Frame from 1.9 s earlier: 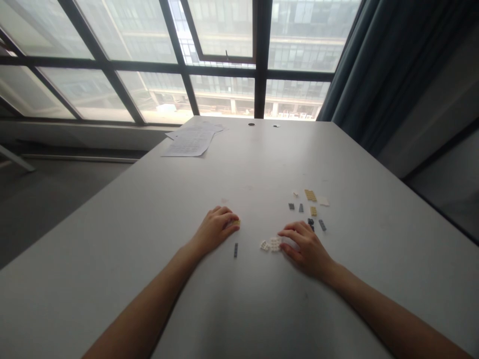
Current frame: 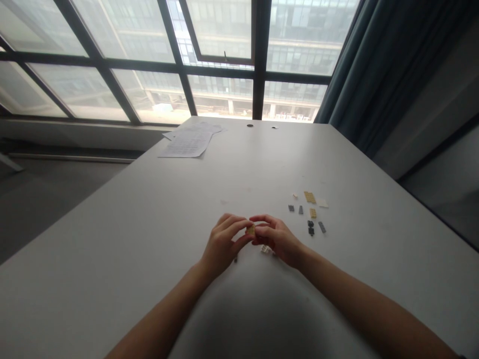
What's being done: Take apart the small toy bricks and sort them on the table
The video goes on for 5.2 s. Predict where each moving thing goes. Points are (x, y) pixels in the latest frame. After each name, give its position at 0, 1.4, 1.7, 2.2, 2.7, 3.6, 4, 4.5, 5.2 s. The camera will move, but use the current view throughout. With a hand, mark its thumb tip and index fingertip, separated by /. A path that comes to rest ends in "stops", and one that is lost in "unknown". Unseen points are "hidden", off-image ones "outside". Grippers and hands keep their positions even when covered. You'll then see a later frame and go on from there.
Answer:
small tan brick: (249, 231) (250, 230) (251, 230) (249, 226) (241, 222) (247, 228) (254, 226) (253, 219) (245, 226)
small tan plate: (252, 231) (253, 231) (253, 231) (259, 276) hidden hidden (271, 226) (256, 222) (247, 226)
left hand: (254, 234)/(254, 226) (252, 236)/(255, 229) (249, 235)/(252, 227) (249, 228)/(249, 221) (241, 228)/(241, 221) (248, 232)/(245, 228) (253, 230)/(255, 217) (254, 223)/(254, 217) (246, 229)/(247, 223)
right hand: (254, 230)/(251, 220) (251, 236)/(253, 223) (250, 235)/(252, 222) (253, 222)/(254, 217) (263, 320)/(268, 327) (270, 265)/(266, 263) (273, 230)/(272, 217) (259, 224)/(257, 213) (259, 220)/(251, 221)

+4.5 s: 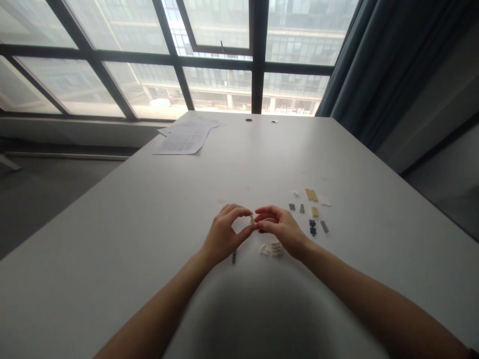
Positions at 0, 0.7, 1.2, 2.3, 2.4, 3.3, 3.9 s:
small tan brick: (251, 219) (243, 225) (243, 227) (245, 226) (246, 227) (279, 198) (286, 194)
small tan plate: (255, 221) (246, 225) (246, 227) (248, 226) (249, 227) (281, 198) (288, 194)
left hand: (253, 224)/(252, 217) (244, 229)/(246, 222) (245, 229)/(247, 223) (246, 230)/(248, 221) (247, 229)/(249, 223) (281, 198)/(278, 198) (287, 196)/(286, 193)
right hand: (258, 224)/(256, 212) (258, 219)/(249, 220) (257, 218)/(248, 217) (272, 230)/(266, 225) (285, 233)/(279, 229) (321, 229)/(317, 222) (319, 230)/(313, 223)

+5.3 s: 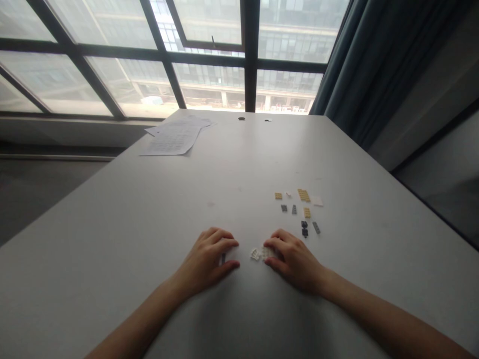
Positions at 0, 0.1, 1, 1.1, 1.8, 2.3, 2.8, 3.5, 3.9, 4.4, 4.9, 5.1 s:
wide white studded plate: (266, 253) (265, 254) (270, 217) stops
narrow white studded plate: (270, 252) (270, 252) (270, 252) (270, 252) (271, 252) (278, 220) (273, 218) stops
small white angular brick: (255, 254) (255, 254) (255, 254) (255, 254) (255, 254) (255, 254) (255, 254) (255, 254) (255, 255) (280, 232) (285, 220) (284, 220)
left hand: (238, 262)/(239, 247) (237, 264)/(237, 248) (236, 262)/(237, 248) (236, 262)/(237, 249) (236, 262)/(237, 248) (236, 261)/(237, 248) (235, 262)/(237, 249) (236, 263)/(237, 248) (223, 265)/(225, 251) (217, 274)/(222, 258) (223, 269)/(225, 257) (225, 269)/(228, 257)
right hand: (268, 258)/(263, 248) (269, 257)/(263, 247) (270, 220)/(269, 214) (269, 221)/(268, 214) (272, 257)/(269, 247) (279, 224)/(278, 216) (274, 220)/(273, 215) (267, 245)/(260, 230) (258, 260)/(252, 255) (280, 234)/(279, 230) (284, 221)/(284, 219) (285, 221)/(285, 216)

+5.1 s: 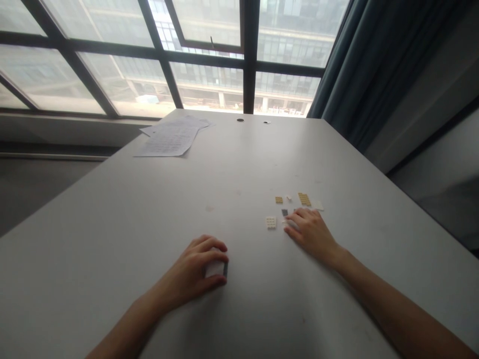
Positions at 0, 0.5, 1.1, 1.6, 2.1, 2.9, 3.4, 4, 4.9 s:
long gray strip brick: (225, 268) (244, 244) (256, 218) (253, 222) hidden hidden hidden hidden (253, 225)
narrow gray brick: (295, 213) (295, 213) (295, 213) (295, 213) (295, 213) (294, 210) (273, 221) stops
left hand: (225, 278)/(227, 265) (245, 252)/(245, 241) (257, 224)/(258, 217) (254, 229)/(255, 219) (271, 227)/(271, 215) (267, 225)/(268, 218) (266, 225)/(267, 218) (267, 226)/(267, 217) (252, 231)/(254, 221)
right hand: (285, 225)/(285, 220) (286, 226)/(285, 222) (287, 227)/(286, 226) (317, 206)/(312, 203) (317, 205)/(313, 201) (293, 214)/(292, 206) (274, 225)/(272, 218) (272, 226)/(271, 218) (285, 233)/(282, 222)

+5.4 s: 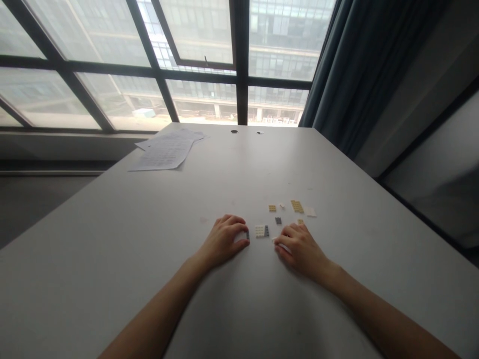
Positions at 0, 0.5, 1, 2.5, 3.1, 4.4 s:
long gray strip brick: (248, 235) (256, 237) (274, 237) (269, 231) stops
left hand: (247, 241)/(249, 233) (255, 243)/(257, 233) (271, 246)/(274, 231) (265, 252)/(270, 241) (260, 245)/(266, 237) (258, 240)/(262, 232)
right hand: (277, 246)/(276, 247) (278, 241)/(278, 236) (277, 237)/(278, 236) (271, 227)/(269, 228) (279, 237)/(276, 231) (308, 234)/(304, 227)

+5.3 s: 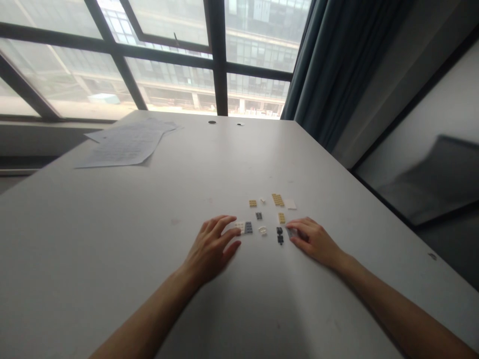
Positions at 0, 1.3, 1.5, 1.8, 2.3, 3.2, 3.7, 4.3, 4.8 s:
gray strip brick: (293, 232) (285, 217) stops
right hand: (294, 237)/(286, 229) (285, 223)/(281, 212) (285, 222)/(281, 212) (284, 222)/(279, 212) (297, 220)/(294, 209) (291, 208)/(288, 200) (290, 206)/(287, 199) (282, 206)/(277, 195) (281, 204)/(276, 194)

